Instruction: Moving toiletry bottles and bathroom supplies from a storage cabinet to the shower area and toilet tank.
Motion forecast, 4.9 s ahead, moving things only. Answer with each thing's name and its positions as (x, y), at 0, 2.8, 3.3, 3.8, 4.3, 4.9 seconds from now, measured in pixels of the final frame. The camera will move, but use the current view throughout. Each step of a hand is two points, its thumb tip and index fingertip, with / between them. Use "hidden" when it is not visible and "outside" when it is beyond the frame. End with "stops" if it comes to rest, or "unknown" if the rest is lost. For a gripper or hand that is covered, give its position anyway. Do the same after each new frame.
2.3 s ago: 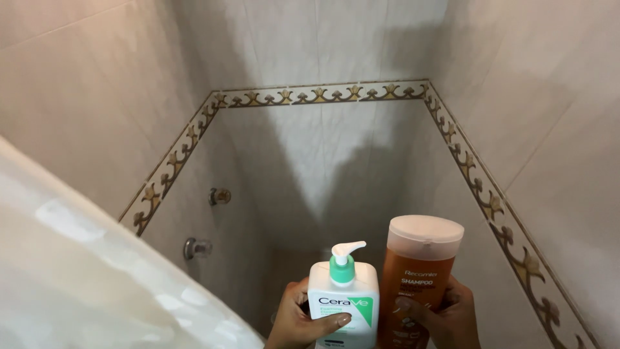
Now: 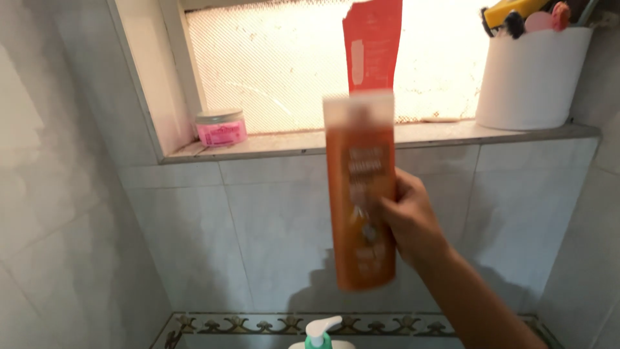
orange shampoo bottle: (360, 192) (299, 60) (290, 7) stops
white and green CeraVe pump bottle: hidden hidden hidden hidden (337, 245) (307, 108)
right hand: (358, 194)/(363, 189) (290, 68)/(308, 52) (309, 70)/(344, 20) (365, 264)/(373, 217) (353, 271)/(358, 232) (320, 126)/(324, 105)

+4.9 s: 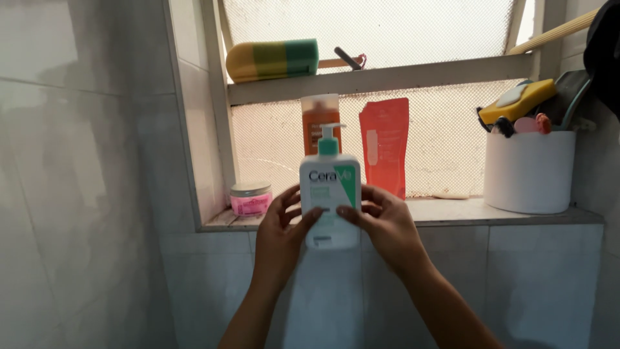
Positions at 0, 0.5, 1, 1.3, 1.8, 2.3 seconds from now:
white and green CeraVe pump bottle: (330, 194) (326, 176) stops
left hand: (319, 211)/(303, 186) (321, 191)/(302, 170) (321, 187)/(304, 168) (316, 190)/(305, 166) (309, 194)/(300, 165) (306, 196)/(296, 167)
right hand: (340, 209)/(343, 191) (327, 188)/(335, 169) (327, 186)/(339, 167) (327, 190)/(344, 167) (323, 193)/(344, 166) (324, 195)/(349, 168)

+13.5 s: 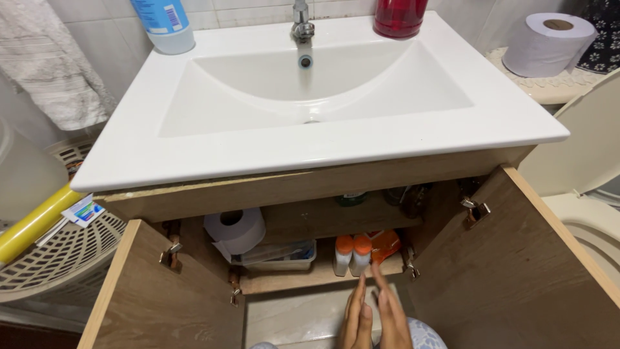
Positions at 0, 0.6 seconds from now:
left hand: (368, 304)/(362, 276) (356, 298)/(357, 279)
right hand: (382, 291)/(375, 264) (410, 217)/(430, 195)

